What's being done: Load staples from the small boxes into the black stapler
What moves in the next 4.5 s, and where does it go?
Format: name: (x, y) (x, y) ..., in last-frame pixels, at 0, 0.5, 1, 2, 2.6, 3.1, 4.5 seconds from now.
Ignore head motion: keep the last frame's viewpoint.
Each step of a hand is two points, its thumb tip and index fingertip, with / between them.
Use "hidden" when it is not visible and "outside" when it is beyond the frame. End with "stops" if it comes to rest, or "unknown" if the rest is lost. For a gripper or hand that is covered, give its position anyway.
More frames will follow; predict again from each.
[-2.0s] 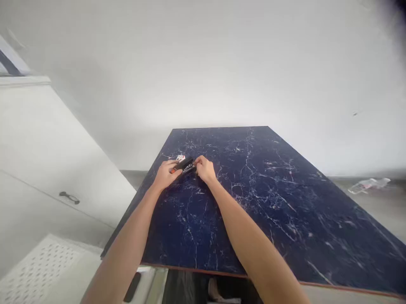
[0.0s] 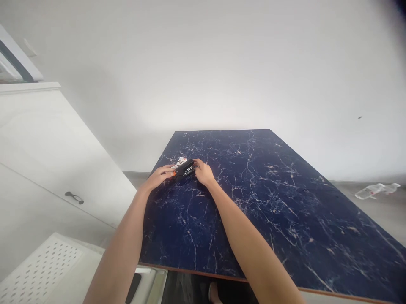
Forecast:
small white and red staple box: hidden hidden hidden (158, 164) (164, 170) (170, 163) (198, 174)
left hand: (174, 173)/(178, 171) (180, 178)/(178, 174) (170, 178)/(176, 168) (161, 168)/(157, 162) (169, 172)/(166, 166) (172, 166)/(170, 155) (198, 178)/(190, 162)
right hand: (199, 170)/(191, 161) (197, 168)/(190, 166) (199, 166)/(197, 163) (205, 167)/(202, 158) (207, 180)/(204, 173) (212, 178)/(210, 172) (204, 185)/(203, 177)

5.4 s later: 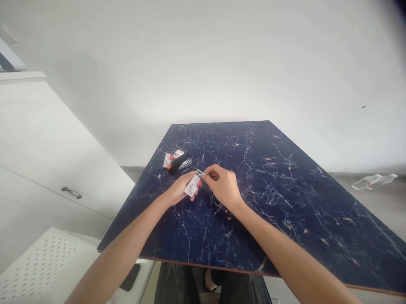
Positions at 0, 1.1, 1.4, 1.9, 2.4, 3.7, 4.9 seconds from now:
small white and red staple box: (193, 185) (195, 185) (193, 184) (195, 183) (195, 185) (199, 178) (201, 176)
left hand: (196, 170)/(202, 179) (199, 173)/(201, 180) (196, 172)/(198, 181) (196, 174)/(199, 173) (199, 174)/(202, 177) (205, 183)/(202, 167) (206, 184)/(202, 161)
right hand: (206, 175)/(204, 175) (209, 182)/(197, 178) (210, 182)/(198, 176) (207, 187)/(196, 179) (210, 175)/(207, 174) (208, 173)/(205, 173) (212, 165)/(208, 166)

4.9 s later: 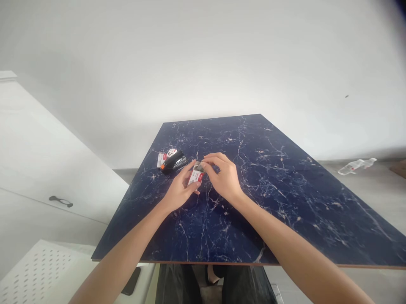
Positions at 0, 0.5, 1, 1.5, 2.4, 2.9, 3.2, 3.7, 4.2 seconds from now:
small white and red staple box: (196, 175) (195, 175) (194, 177) (191, 174) (193, 180) (201, 183) (199, 187) (195, 182) (193, 183)
left hand: (202, 182)/(196, 159) (200, 181)/(193, 158) (200, 181)/(193, 160) (196, 177)/(190, 160) (193, 172)/(197, 172) (198, 174)/(205, 179) (197, 175)/(206, 181) (195, 173)/(199, 179) (192, 175)/(198, 180)
right hand: (206, 163)/(202, 164) (206, 164)/(201, 166) (203, 169)/(196, 168) (201, 172)/(194, 166) (200, 169)/(197, 172) (203, 169)/(196, 169) (199, 174)/(191, 173) stops

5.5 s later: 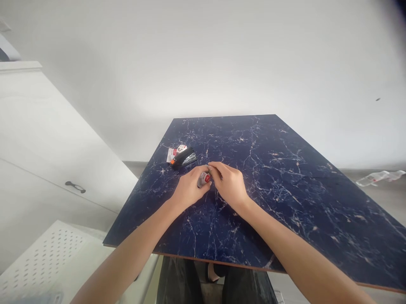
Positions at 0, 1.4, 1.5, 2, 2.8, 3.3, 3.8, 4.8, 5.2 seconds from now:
black stapler with orange end: (183, 158) (183, 158) (183, 158) (183, 158) (185, 156) (186, 156) (185, 157) (185, 154) (198, 163)
small white and red staple box: (204, 179) (168, 155) (169, 156) (169, 155) hidden hidden hidden hidden hidden
white and red box with printed picture: (176, 152) (176, 152) (176, 152) (176, 152) (185, 146) (184, 147) (186, 149) (187, 145) (201, 153)
left hand: (209, 183)/(209, 169) (163, 156)/(159, 148) (176, 159)/(171, 148) (172, 156)/(170, 150) (184, 159)/(183, 150) (187, 157)/(185, 145) (183, 159)/(183, 146) (186, 162)/(182, 146) (198, 168)/(198, 154)
right hand: (215, 168)/(207, 166) (208, 178)/(203, 176) (209, 178)/(204, 176) (209, 177)/(203, 174) (206, 181)/(201, 179) (206, 180)/(201, 179) (229, 178)/(222, 174) (222, 187)/(236, 192) (225, 175)/(233, 185)

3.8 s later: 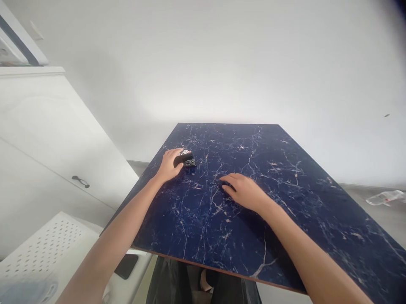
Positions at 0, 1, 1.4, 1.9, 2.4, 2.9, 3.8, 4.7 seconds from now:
black stapler with orange end: (184, 160) (184, 157) (196, 167) (210, 180) (212, 179) (220, 186) stops
small white and red staple box: hidden hidden hidden (195, 173) (192, 173) (193, 173) (216, 169) (214, 172)
white and red box with printed picture: (185, 152) (186, 149) (197, 158) (210, 170) (210, 169) (212, 174) stops
left hand: (183, 162)/(184, 150) (185, 165)/(183, 149) (196, 171)/(197, 158) (203, 188)/(207, 169) (201, 186)/(200, 180) (196, 180)/(196, 163) (208, 176)/(211, 163) (205, 168)/(207, 162)
right hand: (224, 183)/(218, 179) (216, 191)/(229, 197) (220, 180)/(227, 190) (225, 184)/(225, 183) (226, 186)/(224, 180) (238, 194)/(233, 188) (229, 172)/(230, 167) (229, 178)/(225, 176)

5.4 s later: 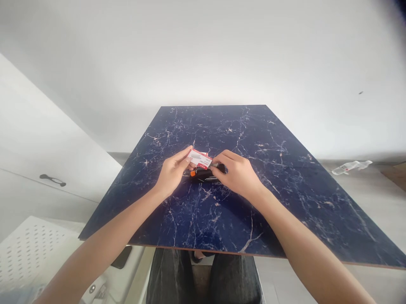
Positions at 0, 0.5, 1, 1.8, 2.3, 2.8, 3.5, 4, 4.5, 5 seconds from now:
small white and red staple box: (200, 159) (197, 158) (174, 152) (176, 161) (176, 158) (175, 156) (176, 156) (176, 154) (175, 159) (175, 161)
silver strip of staples: hidden (210, 164) (217, 151) (220, 151) (221, 150) (222, 149) (220, 150) (221, 150) stops
left hand: (191, 158)/(192, 146) (189, 157)/(191, 147) (169, 148)/(168, 142) (181, 164)/(181, 158) (180, 166)/(180, 164) (178, 166)/(180, 167) (175, 164)/(180, 164) (178, 162)/(182, 163) (182, 166)/(180, 152) (181, 166)/(179, 151)
right hand: (217, 165)/(213, 166) (213, 166)/(208, 166) (222, 157)/(222, 154) (224, 156)/(225, 155) (225, 155)/(226, 154) (227, 153)/(227, 154) (226, 155)/(225, 155) (227, 154)/(225, 154) (228, 153)/(226, 153) (229, 154)/(229, 155)

